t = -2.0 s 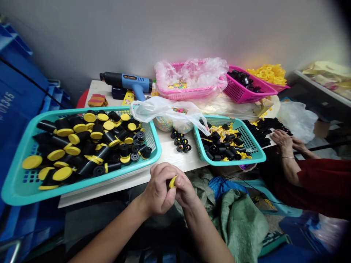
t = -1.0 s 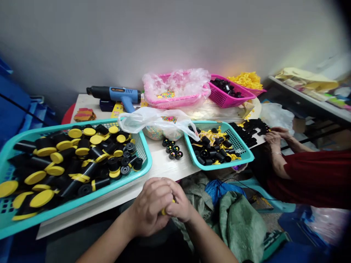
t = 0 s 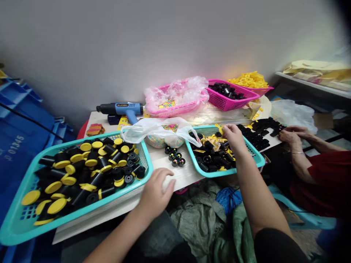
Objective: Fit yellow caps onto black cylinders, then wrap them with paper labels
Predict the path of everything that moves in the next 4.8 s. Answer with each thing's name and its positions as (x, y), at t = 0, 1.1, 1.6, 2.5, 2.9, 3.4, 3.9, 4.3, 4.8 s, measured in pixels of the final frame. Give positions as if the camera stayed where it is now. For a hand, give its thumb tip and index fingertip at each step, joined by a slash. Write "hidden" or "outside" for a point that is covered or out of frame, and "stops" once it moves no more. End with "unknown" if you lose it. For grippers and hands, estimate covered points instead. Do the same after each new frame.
black cylinder: (175, 162) (156, 193) (151, 196) (152, 197) (156, 198) (144, 191) hidden hidden hidden
yellow cap: (220, 129) (172, 189) (156, 194) (156, 199) (160, 198) (142, 187) hidden hidden hidden
black cylinder: (182, 162) (182, 162) (182, 162) (182, 162) (182, 162) (182, 162) (182, 162) (182, 162) (175, 178)
left hand: (166, 176)/(168, 172) (157, 198)/(159, 185) (154, 202)/(155, 186) (154, 207)/(150, 185) (156, 203)/(155, 184) (140, 185)/(146, 172) (166, 177)/(169, 170) (182, 167)/(185, 160) (175, 183)/(180, 174)
right hand: (222, 127)/(220, 127) (173, 184)/(173, 182) (156, 192)/(162, 192) (173, 191)/(151, 193) (167, 195)/(154, 193) (183, 180)/(181, 182) (206, 136)/(208, 135) (212, 139)/(213, 139) (218, 137)/(218, 140)

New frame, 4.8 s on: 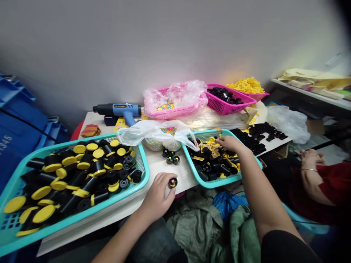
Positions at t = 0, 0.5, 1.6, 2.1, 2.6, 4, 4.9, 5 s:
black cylinder: (172, 183) (152, 195) (151, 212) (152, 207) (146, 201) hidden hidden hidden
yellow cap: hidden (162, 186) (153, 216) (155, 211) (148, 204) hidden hidden hidden
black cylinder: (176, 159) (176, 159) (176, 159) (176, 159) (176, 159) (166, 195) (164, 195) (162, 194)
left hand: (172, 189)/(178, 180) (152, 201)/(157, 186) (153, 221)/(155, 197) (152, 220)/(149, 194) unknown
right hand: (216, 141)/(216, 144) (175, 193)/(167, 187) (156, 207)/(145, 203) (169, 209)/(149, 202) (167, 198)/(154, 186) (206, 140)/(210, 139) (207, 140)/(211, 139) (209, 137)/(213, 139)

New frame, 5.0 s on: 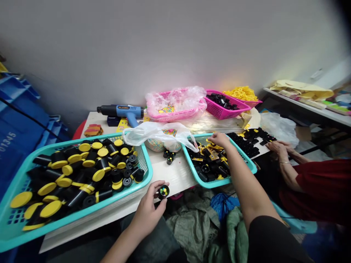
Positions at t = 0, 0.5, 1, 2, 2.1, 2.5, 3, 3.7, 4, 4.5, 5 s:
black cylinder: (163, 192) (161, 193) (159, 195) (154, 211) (155, 210) (150, 197) (153, 195) hidden hidden hidden hidden
yellow cap: hidden hidden (163, 194) (159, 211) (160, 213) (153, 199) (157, 198) hidden hidden hidden hidden
black cylinder: (169, 160) (169, 160) (169, 160) (169, 160) (169, 160) (169, 160) (169, 160) (169, 160) (169, 160) (168, 161) (167, 169)
left hand: (165, 198)/(165, 185) (162, 199)/(164, 186) (161, 201)/(166, 188) (159, 220)/(161, 197) (159, 221)/(159, 199) (146, 203)/(147, 184) (152, 201)/(153, 182) (152, 190)/(160, 187) (167, 174)/(170, 169) (169, 164)/(168, 160) (167, 172)/(168, 167)
right hand: (207, 139)/(211, 141) (206, 140)/(208, 139) (168, 192)/(164, 175) (162, 208)/(151, 203) (161, 214)/(153, 207) (172, 189)/(150, 197) (163, 195)/(148, 195) (179, 162)/(175, 161) (180, 158)/(176, 155) (178, 158)/(174, 157) (171, 170)/(169, 163)

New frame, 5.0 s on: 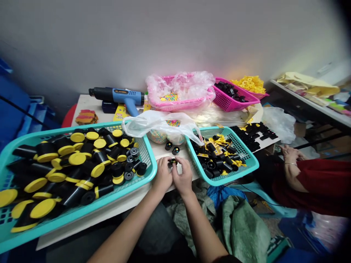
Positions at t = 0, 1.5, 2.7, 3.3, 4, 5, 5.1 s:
black cylinder: (172, 163) (166, 194) (165, 210) (164, 199) (92, 158) hidden hidden
yellow cap: hidden (191, 186) (169, 210) (170, 200) (103, 154) hidden hidden
left hand: (171, 165)/(173, 161) (164, 199)/(170, 185) (169, 217)/(171, 197) unknown
right hand: (176, 164)/(175, 157) (197, 182)/(193, 182) (177, 202)/(157, 199) (179, 192)/(155, 189) (221, 129)/(218, 126) (207, 136)/(208, 138) (204, 138)/(205, 140)

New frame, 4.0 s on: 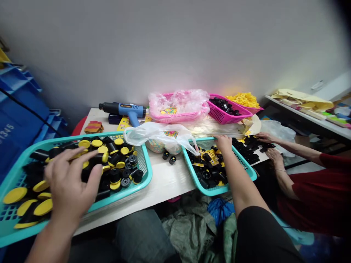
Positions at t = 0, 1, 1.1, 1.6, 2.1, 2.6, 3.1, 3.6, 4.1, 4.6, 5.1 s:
black cylinder: (172, 159) (174, 158) (174, 158) (171, 191) (159, 200) (142, 206) (140, 206) (146, 220) (154, 219) (134, 206) hidden
yellow cap: hidden hidden hidden hidden (190, 164) (149, 202) (146, 203) (151, 219) (162, 223) (143, 203) hidden
black cylinder: (166, 155) (166, 155) (166, 155) (166, 155) (166, 155) (166, 155) (166, 155) (166, 155) (166, 155) (166, 155) (167, 165)
left hand: (99, 167)/(101, 159) (175, 161)/(172, 156) (175, 161)/(173, 157) (172, 195)/(172, 188) (162, 208)/(165, 191) (147, 212)/(154, 193) (145, 207)/(153, 191) (152, 226)/(159, 208) (161, 235)/(162, 209) (139, 202)/(148, 196) (141, 184)/(146, 174)
right hand: (217, 139)/(214, 137) (204, 146)/(205, 148) (202, 148)/(203, 150) (200, 148)/(201, 150) (193, 163)/(196, 165) (163, 204)/(153, 203) (160, 209)/(149, 207) (155, 215)/(147, 206) (175, 213)/(146, 208) (169, 182)/(157, 184) (166, 168)/(171, 159)

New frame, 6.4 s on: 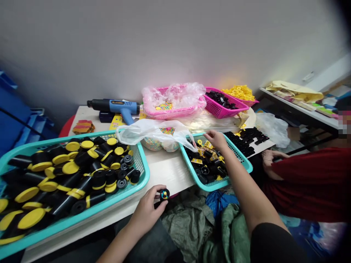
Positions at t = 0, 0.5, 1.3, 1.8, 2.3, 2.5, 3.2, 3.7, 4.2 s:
black cylinder: (164, 195) (161, 205) (145, 213) (149, 222) (151, 211) (152, 214) hidden hidden hidden
yellow cap: hidden (200, 141) (151, 210) (152, 225) (156, 213) (156, 214) hidden hidden hidden
left hand: (163, 199)/(166, 188) (159, 214)/(165, 194) (149, 219)/(152, 196) (153, 228)/(157, 204) (155, 222)/(153, 196) (155, 224)/(158, 201) (128, 176)/(131, 169) (178, 162)/(178, 153) (168, 119)/(166, 118)
right hand: (204, 136)/(205, 138) (200, 141)/(202, 143) (154, 206)/(160, 188) (155, 215)/(140, 208) (166, 210)/(144, 202) (155, 213)/(143, 207) (168, 152)/(170, 142) (183, 126)/(180, 124) (169, 157)/(164, 153)

